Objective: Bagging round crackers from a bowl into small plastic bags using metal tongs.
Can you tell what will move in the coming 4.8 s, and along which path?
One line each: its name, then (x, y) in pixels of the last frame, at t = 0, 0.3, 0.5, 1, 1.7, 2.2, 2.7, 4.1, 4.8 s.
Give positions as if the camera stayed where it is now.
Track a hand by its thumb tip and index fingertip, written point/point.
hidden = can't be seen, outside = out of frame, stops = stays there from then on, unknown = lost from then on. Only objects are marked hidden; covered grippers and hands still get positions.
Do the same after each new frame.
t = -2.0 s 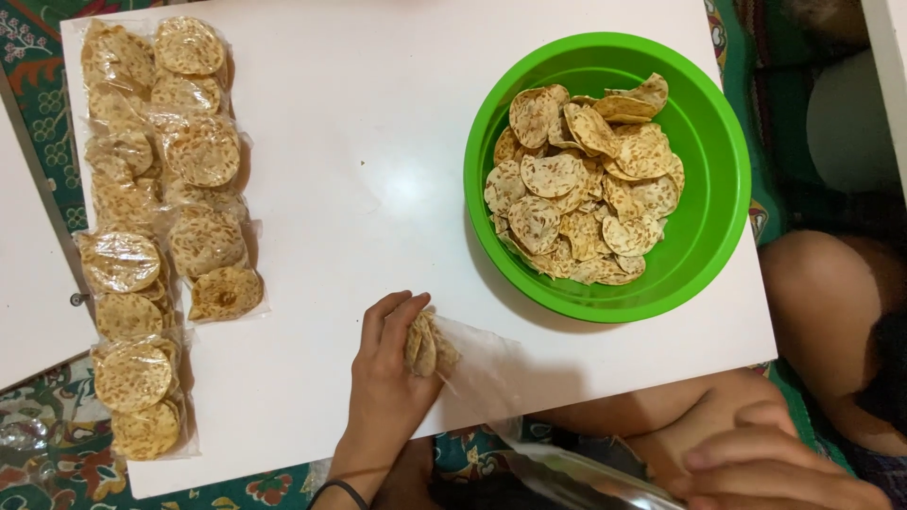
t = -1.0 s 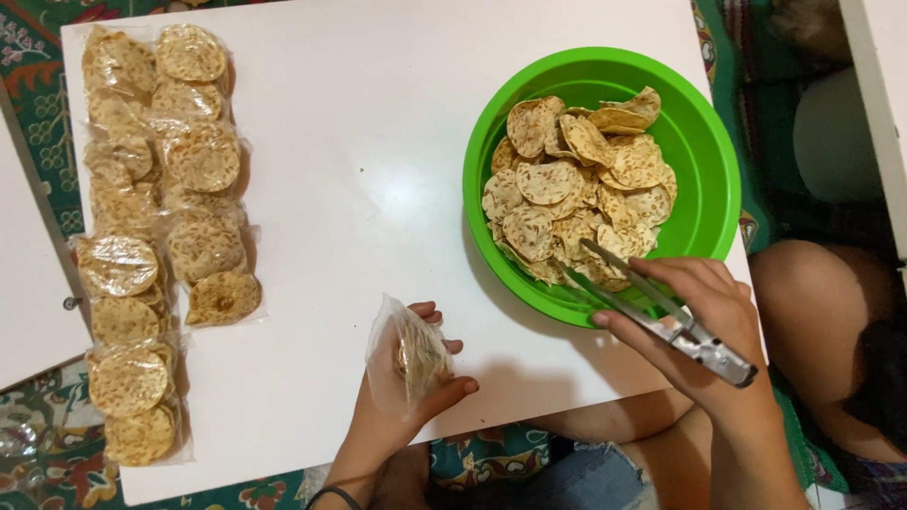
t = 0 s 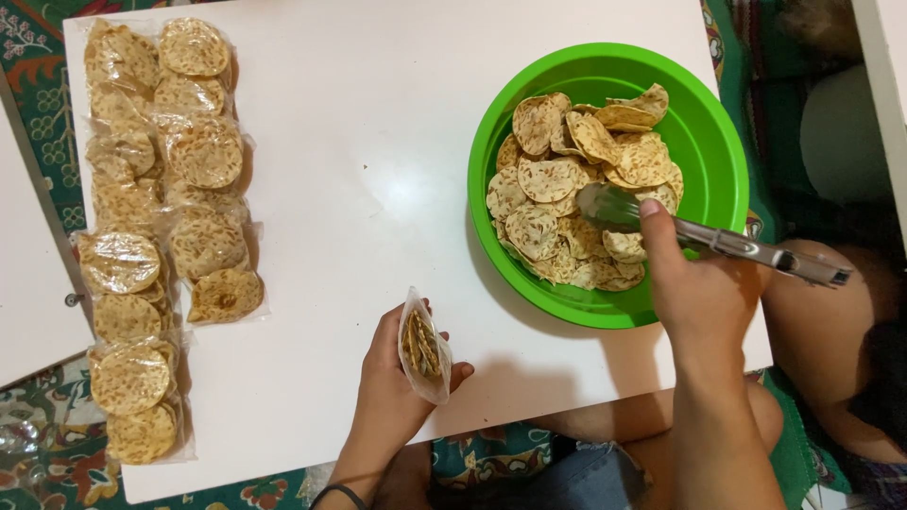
metal tongs: (716, 241) (752, 258) (782, 300) (746, 421) (678, 444) (695, 427) (666, 425) (629, 451) (516, 449)
clear plastic bag of crackers: (424, 347) (428, 347) (427, 350) (442, 348) (456, 357) (463, 365) (461, 365) (445, 366) (418, 356)
round cracker: (550, 180) (582, 184) (623, 211) (558, 345) (476, 363) (476, 369) (460, 361) (429, 356) (414, 353)
left hand: (473, 375)/(426, 305) (468, 368)/(414, 298) (446, 358)/(407, 296) (427, 362)/(403, 295) (435, 366)/(425, 300) (433, 371)/(429, 303) (450, 384)/(439, 309) (457, 349)/(405, 306) (447, 343)/(341, 280)
right hand: (655, 207)/(680, 206) (696, 221)/(689, 244) (754, 273)/(744, 285) (739, 430)/(720, 415) (588, 423)/(597, 412) (602, 414)/(609, 409) (564, 404)/(572, 407) (680, 481)/(668, 456) (574, 466)/(563, 456)

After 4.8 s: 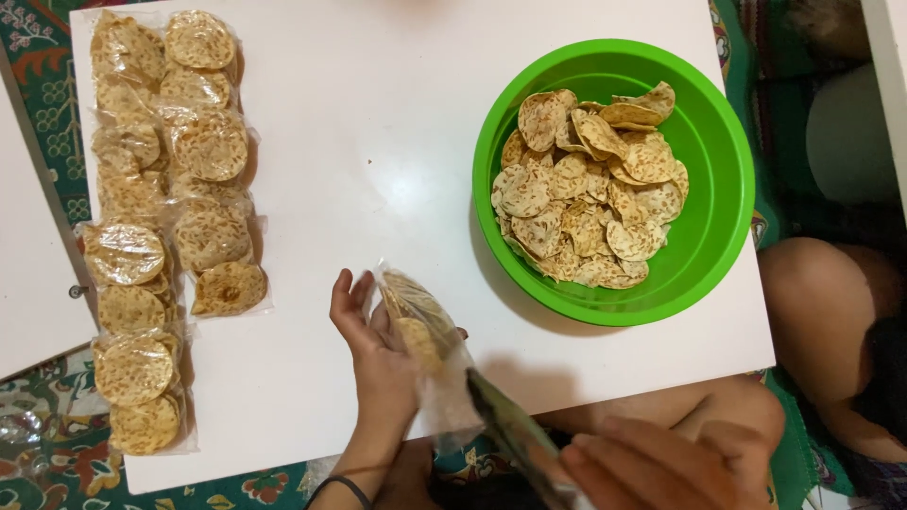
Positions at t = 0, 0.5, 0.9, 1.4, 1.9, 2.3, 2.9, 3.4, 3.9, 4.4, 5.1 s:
metal tongs: (524, 442) (496, 457) (534, 462) (664, 417) (689, 372) (670, 361) (678, 377) (663, 345) (724, 330) (670, 287) (647, 266)
clear plastic bag of crackers: (425, 347) (419, 349) (398, 345) (391, 272) (408, 276) (401, 265) (415, 277) (413, 260) (431, 249) (427, 277) (424, 286)
round cracker: (421, 344) (426, 360) (404, 363) (396, 294) (414, 301) (406, 289) (421, 304) (419, 286) (435, 271) (429, 297) (423, 309)
left hand: (455, 334)/(349, 269) (377, 324)/(410, 265) (313, 301)/(363, 267) (273, 227)/(367, 178) (344, 262)/(389, 207) (348, 237)/(399, 200) (365, 247)/(418, 209) (366, 236)/(415, 194) (374, 226)/(429, 190) (380, 239)/(440, 213) (380, 246)/(441, 221)
right hand: (583, 460)/(572, 450) (549, 461)/(532, 458) (599, 486)/(571, 464) (635, 452)/(659, 394) (641, 385)/(683, 334) (622, 351)/(664, 315) (612, 344)/(647, 301) (626, 358)/(647, 315) (661, 332)/(684, 295) (628, 267)/(657, 223) (611, 246)/(634, 202)

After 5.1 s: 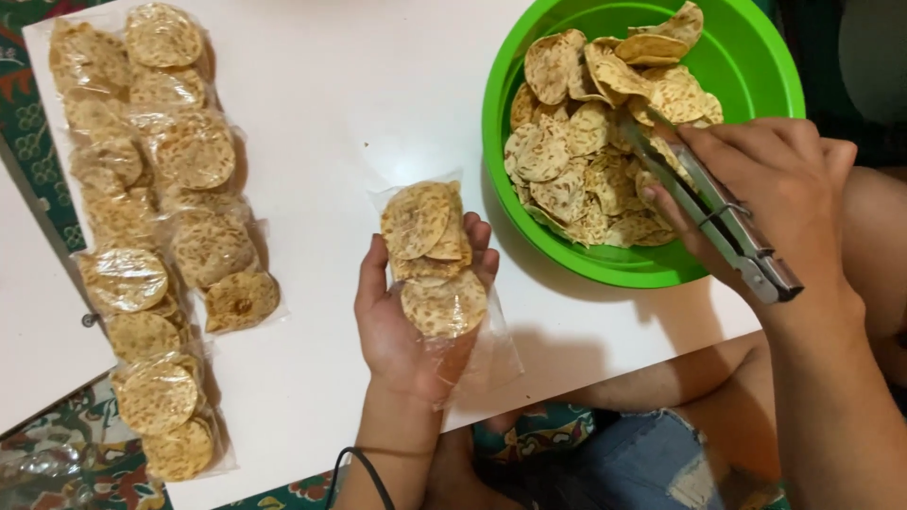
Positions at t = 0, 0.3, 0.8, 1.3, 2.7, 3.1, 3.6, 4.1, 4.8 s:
metal tongs: (709, 205) (763, 191) (798, 164) (670, 433) (572, 412) (560, 416) (567, 404) (573, 417) (762, 356)
clear plastic bag of crackers: (439, 276) (433, 275) (423, 274) (423, 274) (446, 276) (445, 277) (463, 283) (446, 275) (445, 276)
round cracker: (444, 303) (438, 303) (434, 303) (427, 290) hidden hidden hidden hidden hidden
round cracker: hidden hidden (664, 80) (568, 360) (460, 299) (456, 297) (475, 295) (453, 291) (456, 292)
left hand: (380, 239)/(446, 196) (372, 241)/(433, 195) (362, 249)/(424, 200) (366, 260)/(410, 212) (374, 248)/(446, 205) (368, 247)/(453, 213) (396, 245)/(463, 207) (373, 251)/(441, 202) (380, 251)/(432, 195)
right hand: (658, 188)/(684, 128) (685, 164)/(724, 111) (728, 144)/(755, 98) (727, 458)/(737, 457) (541, 434)/(585, 398) (543, 437)/(568, 412) (553, 411)/(567, 393) (559, 446)/(593, 411) (701, 337)/(750, 309)

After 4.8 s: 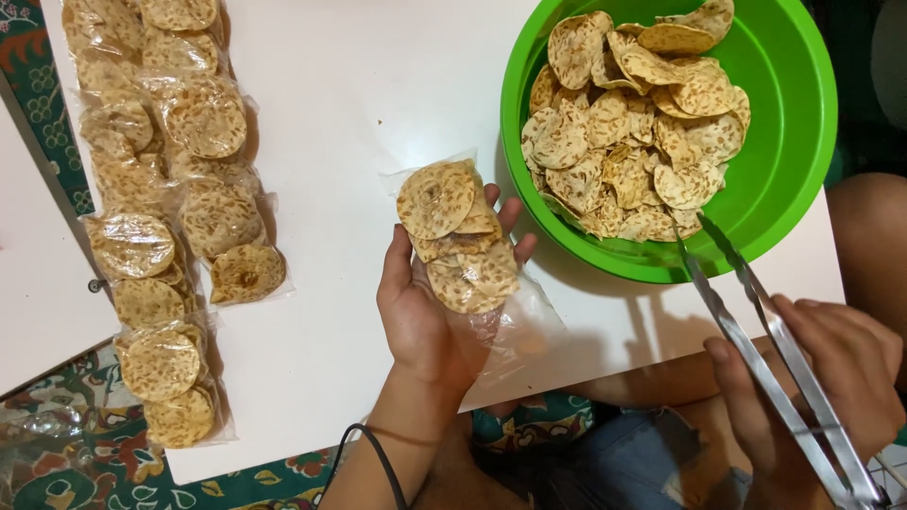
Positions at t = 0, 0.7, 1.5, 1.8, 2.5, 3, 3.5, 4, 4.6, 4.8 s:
metal tongs: (772, 361) (784, 179) (812, 166) (719, 367) (619, 361) (612, 356) (608, 356) (613, 359) (620, 362) (650, 370)
clear plastic bag of crackers: (465, 258) (465, 256) (450, 250) (446, 256) (455, 260) (474, 260) (469, 255) (471, 252) (468, 250) (453, 248)
round cracker: (472, 276) (473, 281) (457, 272) (449, 268) hidden hidden hidden hidden hidden hidden
round cracker: (646, 62) (646, 62) (698, 125) (574, 343) (500, 313) (495, 290) (486, 277) (485, 273) (483, 266) (459, 254)
left hand: (403, 227)/(459, 176) (402, 222)/(464, 177) (394, 238)/(436, 180) (391, 248)/(423, 190) (394, 250)/(439, 185) (410, 247)/(464, 183) (381, 238)/(459, 185) (394, 232)/(469, 184) (403, 227)/(463, 187) (366, 235)/(437, 178)
right hand: (712, 339)/(763, 314) (694, 149)/(742, 101) (894, 229)/(854, 205) (753, 373)/(696, 324) (643, 362)/(603, 359) (633, 358)/(585, 345) (631, 359)/(575, 344) (630, 359)/(586, 345) (640, 364)/(592, 339) (670, 382)/(610, 335)

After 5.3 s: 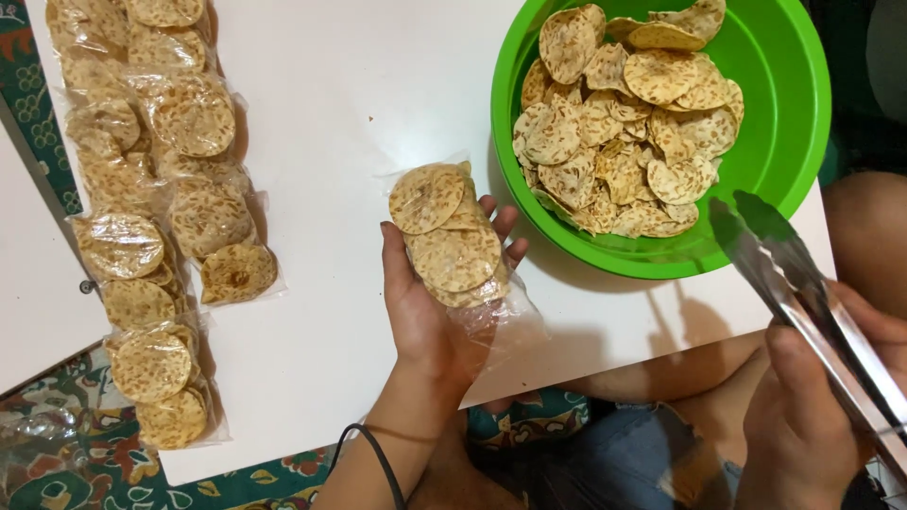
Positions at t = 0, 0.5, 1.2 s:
metal tongs: (815, 326) (780, 249) (790, 254)
clear plastic bag of crackers: (456, 252) (473, 242) (466, 245)
round cracker: (455, 254) (467, 229) (457, 224)
right hand: (789, 344)/(856, 307) (725, 232)/(772, 179) (732, 233)/(782, 181)

